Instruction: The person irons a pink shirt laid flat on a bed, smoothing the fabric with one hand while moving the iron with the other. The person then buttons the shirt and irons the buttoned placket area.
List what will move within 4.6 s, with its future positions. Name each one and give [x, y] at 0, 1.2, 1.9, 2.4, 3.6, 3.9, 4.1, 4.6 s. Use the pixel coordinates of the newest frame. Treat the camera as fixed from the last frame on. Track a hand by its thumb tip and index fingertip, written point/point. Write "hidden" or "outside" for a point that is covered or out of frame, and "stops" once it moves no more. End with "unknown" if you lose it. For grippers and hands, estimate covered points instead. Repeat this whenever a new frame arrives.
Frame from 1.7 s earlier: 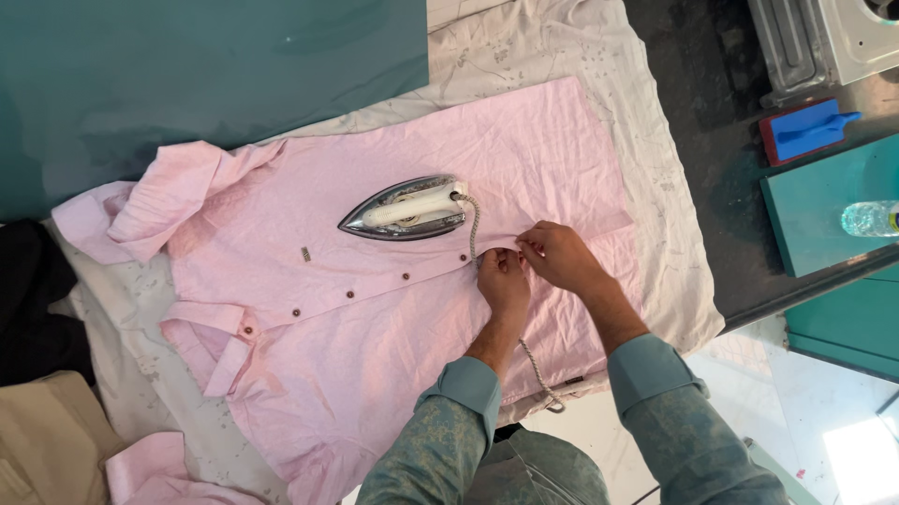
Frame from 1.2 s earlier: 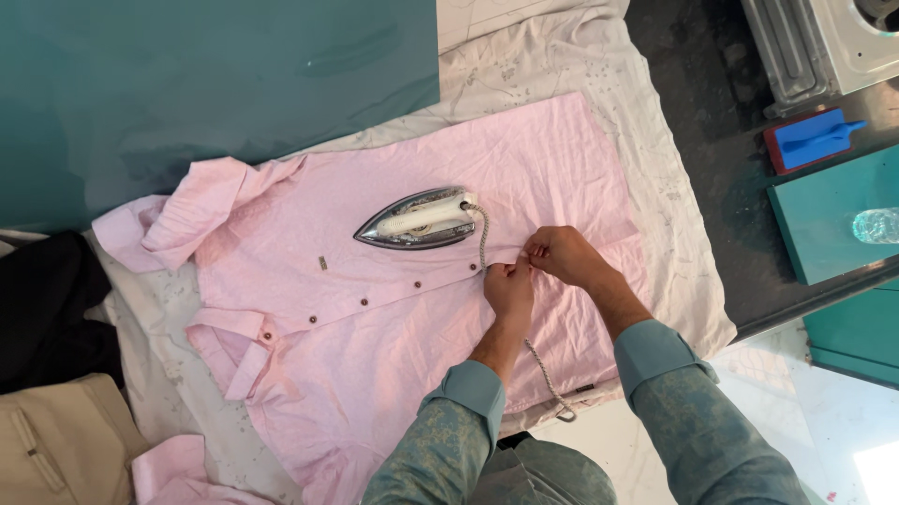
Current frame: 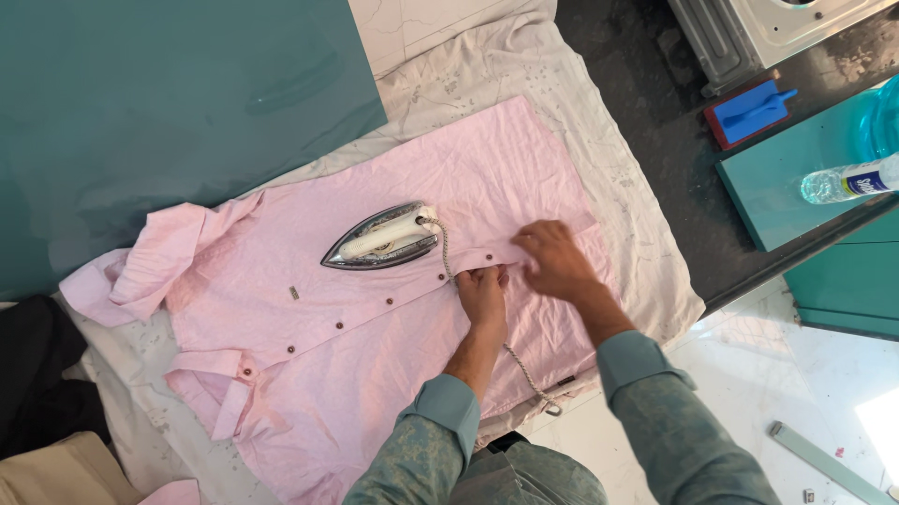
left hand: [493, 268]/[482, 258] [538, 241]/[534, 236] [532, 243]/[531, 237] [530, 242]/[530, 239] [474, 304]/[471, 290] [377, 340]/[350, 307] [369, 337]/[342, 307] [367, 337]/[339, 307]
right hand: [530, 262]/[518, 241] [540, 235]/[539, 230] [541, 243]/[539, 241] [539, 243]/[540, 238] [594, 227]/[606, 206] [578, 221]/[603, 193] [523, 272]/[521, 240] [410, 255]/[405, 225]

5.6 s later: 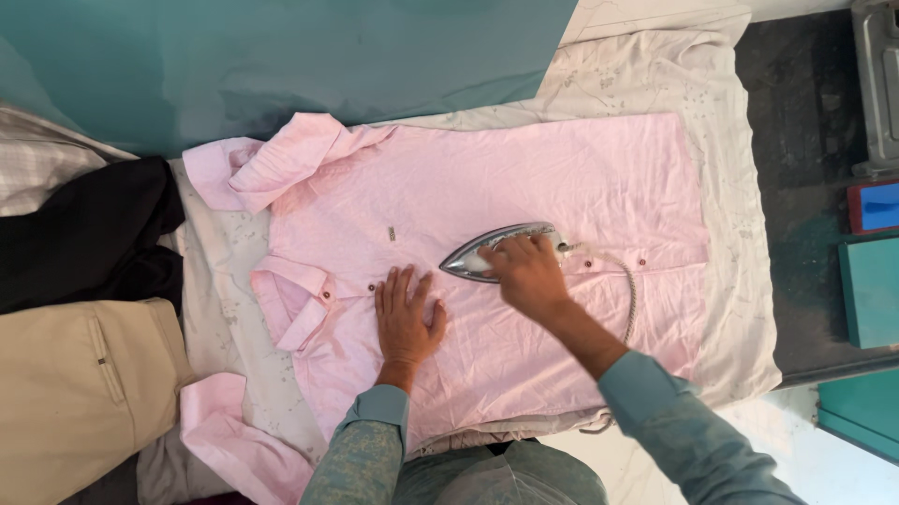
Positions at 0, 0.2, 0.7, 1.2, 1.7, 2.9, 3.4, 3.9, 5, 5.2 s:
white and chrome iron: [504, 252] [548, 206] [534, 223] [498, 232] [493, 224] [464, 239] [475, 226] [473, 210] [474, 179] [464, 196]
left hand: [440, 305]/[428, 275] [438, 304]/[431, 285] [438, 303]/[415, 271] [438, 303]/[419, 275] [437, 303]/[415, 273] [381, 316]/[365, 289] stops
right hand: [506, 259]/[488, 246] [542, 210]/[538, 194] [533, 222]/[522, 212] [488, 246]/[476, 229] [463, 244]/[479, 229] [431, 263]/[447, 243] [447, 252]/[460, 228] [442, 232]/[462, 209] [435, 185]/[461, 173] [434, 214]/[454, 193]

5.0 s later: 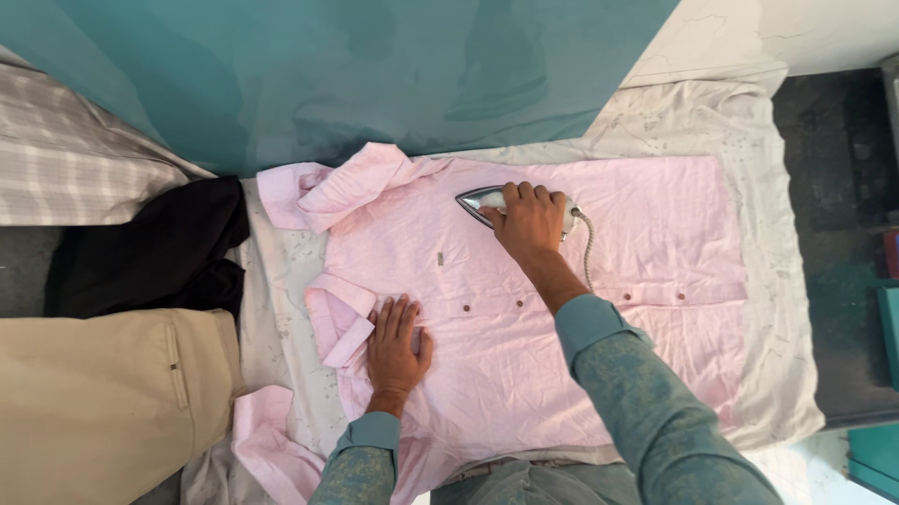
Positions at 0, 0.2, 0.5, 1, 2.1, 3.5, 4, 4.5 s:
white and chrome iron: [515, 209] [506, 224] [502, 193] [512, 200] [490, 257] [377, 255] [364, 265] [482, 247]
right hand: [482, 212]/[507, 202] [480, 238]/[500, 219] [472, 194]/[502, 179] [492, 213]/[503, 193] [471, 281]/[477, 264] [361, 266]/[369, 247] [352, 261]/[349, 235] [488, 232]/[475, 228]

